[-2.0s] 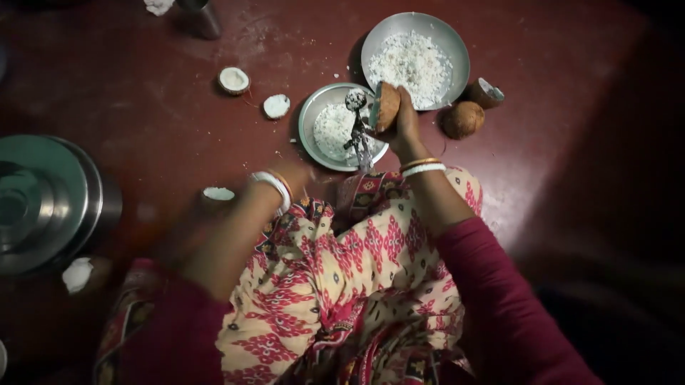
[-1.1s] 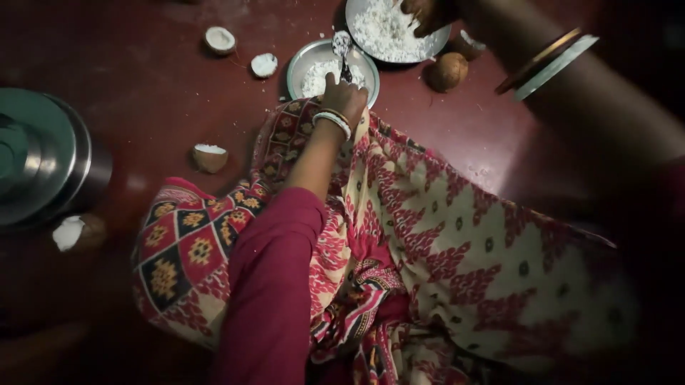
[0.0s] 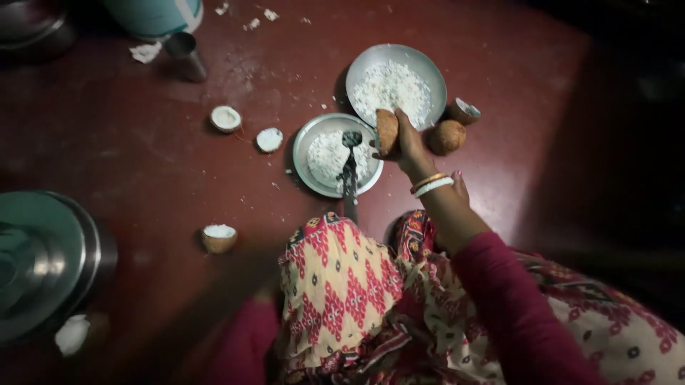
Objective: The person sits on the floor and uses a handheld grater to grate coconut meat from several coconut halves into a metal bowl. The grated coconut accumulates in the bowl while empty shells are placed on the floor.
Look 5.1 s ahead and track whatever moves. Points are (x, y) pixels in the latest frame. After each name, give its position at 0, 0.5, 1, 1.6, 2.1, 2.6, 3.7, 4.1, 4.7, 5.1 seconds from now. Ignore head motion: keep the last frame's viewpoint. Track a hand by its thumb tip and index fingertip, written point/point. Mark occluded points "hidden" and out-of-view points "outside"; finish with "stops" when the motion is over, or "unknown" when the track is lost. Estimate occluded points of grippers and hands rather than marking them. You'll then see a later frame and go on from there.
brown coconut half: (386, 132) (357, 161) (353, 157) (353, 165) (351, 164) (350, 164) (356, 154) (350, 161) stops
left hand: (323, 224)/(326, 222) (306, 139)/(307, 131) (352, 123)/(351, 122) (355, 126)/(349, 134) (346, 127)/(351, 132) (347, 128)/(356, 131) (362, 138)/(360, 134) (352, 126)/(348, 139) (346, 125)/(347, 143) (350, 131)/(350, 134)
right hand: (399, 110)/(383, 119) (350, 148)/(345, 149) (346, 140)/(349, 143) (345, 145)/(346, 151) (348, 139)/(346, 143) (348, 142)/(348, 143) (354, 149)/(351, 136) (350, 136)/(349, 137) (348, 140)/(350, 154) (346, 143)/(346, 143)

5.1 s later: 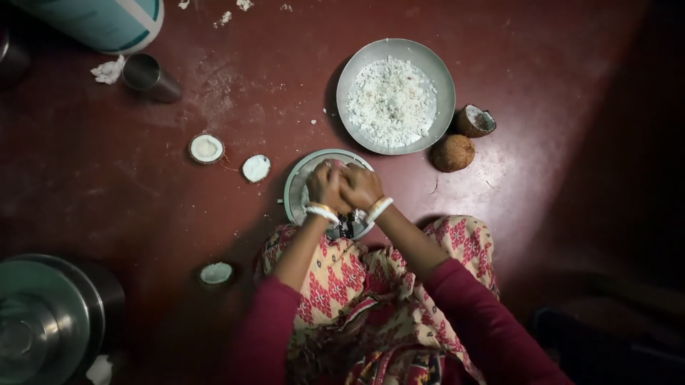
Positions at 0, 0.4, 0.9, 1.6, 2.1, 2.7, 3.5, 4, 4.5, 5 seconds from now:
brown coconut half: (342, 199) (350, 197) (349, 185) (350, 188) (353, 197) (347, 203) (340, 193) (341, 198) (345, 191) (350, 190)
left hand: (341, 169)/(342, 167) (349, 166)/(349, 163) (352, 141)/(346, 158) (355, 145)/(345, 161) (360, 168)/(354, 170) (344, 177)/(347, 175) (327, 156)/(342, 166) (333, 165)/(342, 172) (339, 144)/(340, 162) (360, 150)/(350, 159)
right hand: (337, 180)/(338, 175) (347, 181)/(345, 171) (347, 162)/(345, 165) (352, 163)/(349, 169) (352, 178)/(350, 170) (346, 193)/(343, 174) (335, 181)/(337, 171) (341, 186)/(341, 175) (340, 172)/(334, 167) (354, 166)/(349, 168)

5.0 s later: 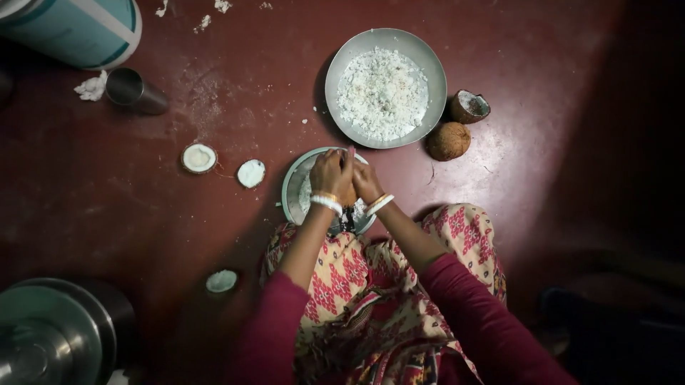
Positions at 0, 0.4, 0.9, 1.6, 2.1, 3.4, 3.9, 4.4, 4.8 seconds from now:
brown coconut half: (347, 189) (343, 193) (347, 179) (340, 175) (338, 189) (339, 169) (330, 177) (329, 177) (346, 183)
left hand: (353, 149)/(344, 158) (344, 162)/(345, 153) (348, 134)/(338, 157) (326, 140)/(336, 156) (330, 166)/(327, 157) (308, 138)/(327, 154) (302, 153)/(325, 161) (304, 166)/(323, 161) (306, 169)/(331, 156)
right hand: (349, 164)/(344, 166) (345, 175)/(345, 167) (344, 156)/(334, 161) (332, 166)/(330, 164) (334, 178)/(335, 158) (362, 176)/(350, 170) (350, 215)/(339, 208) (363, 175)/(354, 168) (364, 171)/(347, 168)

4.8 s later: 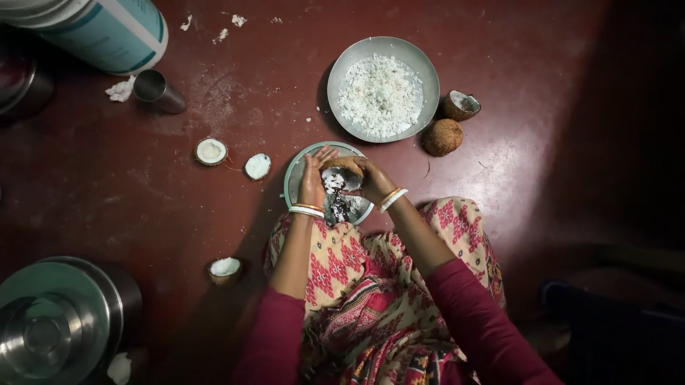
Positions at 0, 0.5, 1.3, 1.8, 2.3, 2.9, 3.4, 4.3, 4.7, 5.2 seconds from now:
brown coconut half: (342, 171) (343, 190) (342, 188) (337, 185) (341, 180) (340, 182) (331, 191) (341, 190) (341, 174) (337, 181)
left hand: (304, 155)/(329, 146) (355, 177)/(353, 160) (348, 175)/(347, 163) (333, 152)/(334, 161) (340, 149)/(337, 151) (339, 160)/(337, 158) (317, 168)/(324, 167) (345, 168)/(342, 165) (338, 132)/(335, 145) (338, 151)/(339, 152)
right hand: (359, 159)/(344, 158) (338, 184)/(336, 168) (343, 180)/(342, 169) (338, 167)/(340, 159) (344, 162)/(339, 153) (340, 171)/(337, 163) (329, 181)/(327, 169) (346, 180)/(342, 168) (345, 157)/(335, 161) (337, 160)/(337, 160)

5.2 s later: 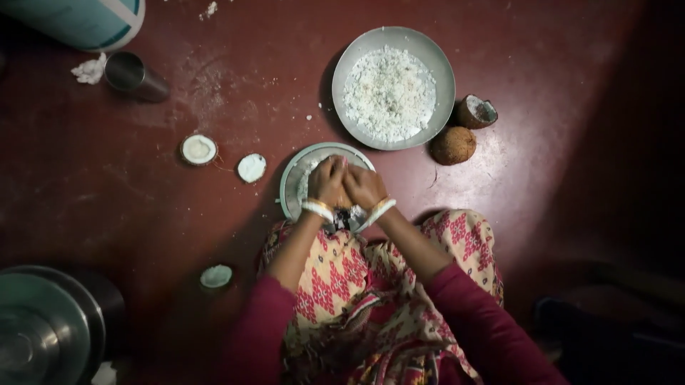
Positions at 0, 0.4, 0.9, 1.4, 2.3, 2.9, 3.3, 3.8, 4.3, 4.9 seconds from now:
brown coconut half: (341, 192) (339, 200) (342, 185) (335, 188) (380, 188) (348, 206) (346, 197) (345, 204) (343, 186) (343, 194)
left hand: (344, 161)/(344, 160) (332, 178)/(336, 173) (343, 154)/(341, 157) (330, 161)/(327, 149) (346, 195)/(313, 159) (350, 181)/(348, 158) (351, 173)/(348, 166) (348, 184)/(348, 173) (346, 148)/(340, 161) (346, 154)/(339, 165)
right hand: (342, 170)/(341, 169) (339, 188)/(338, 179) (340, 162)/(335, 168) (332, 169)/(333, 169) (398, 174)/(363, 177) (347, 191)/(345, 171) (343, 182)/(344, 170) (345, 191)/(345, 177) (346, 164)/(340, 161) (344, 170)/(340, 172)

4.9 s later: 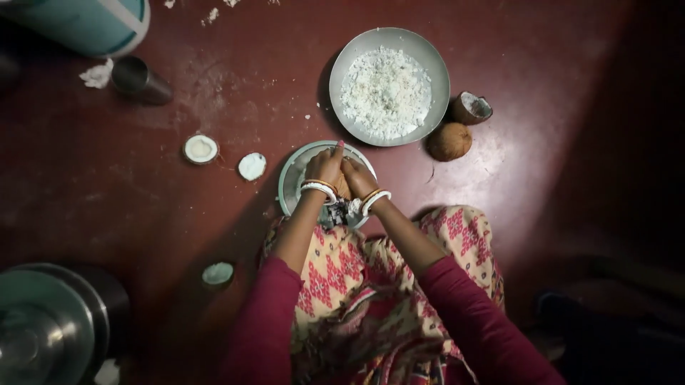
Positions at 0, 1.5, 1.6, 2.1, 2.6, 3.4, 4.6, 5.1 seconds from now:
brown coconut half: (340, 183) (339, 186) (338, 187) (340, 174) (341, 176) (333, 178) (374, 166) (369, 174)
left hand: (343, 142)/(337, 154) (332, 153)/(332, 157) (333, 153)/(337, 153) (337, 152)/(333, 149) (340, 145)/(335, 146) (322, 139)/(320, 140) (341, 174)/(308, 144) (321, 168)/(322, 157)
right hand: (341, 159)/(338, 161) (343, 163)/(341, 160) (340, 175)/(341, 159) (341, 154)/(332, 161) (348, 158)/(343, 152) (332, 159)/(331, 156) (403, 155)/(366, 155) (392, 158)/(370, 151)

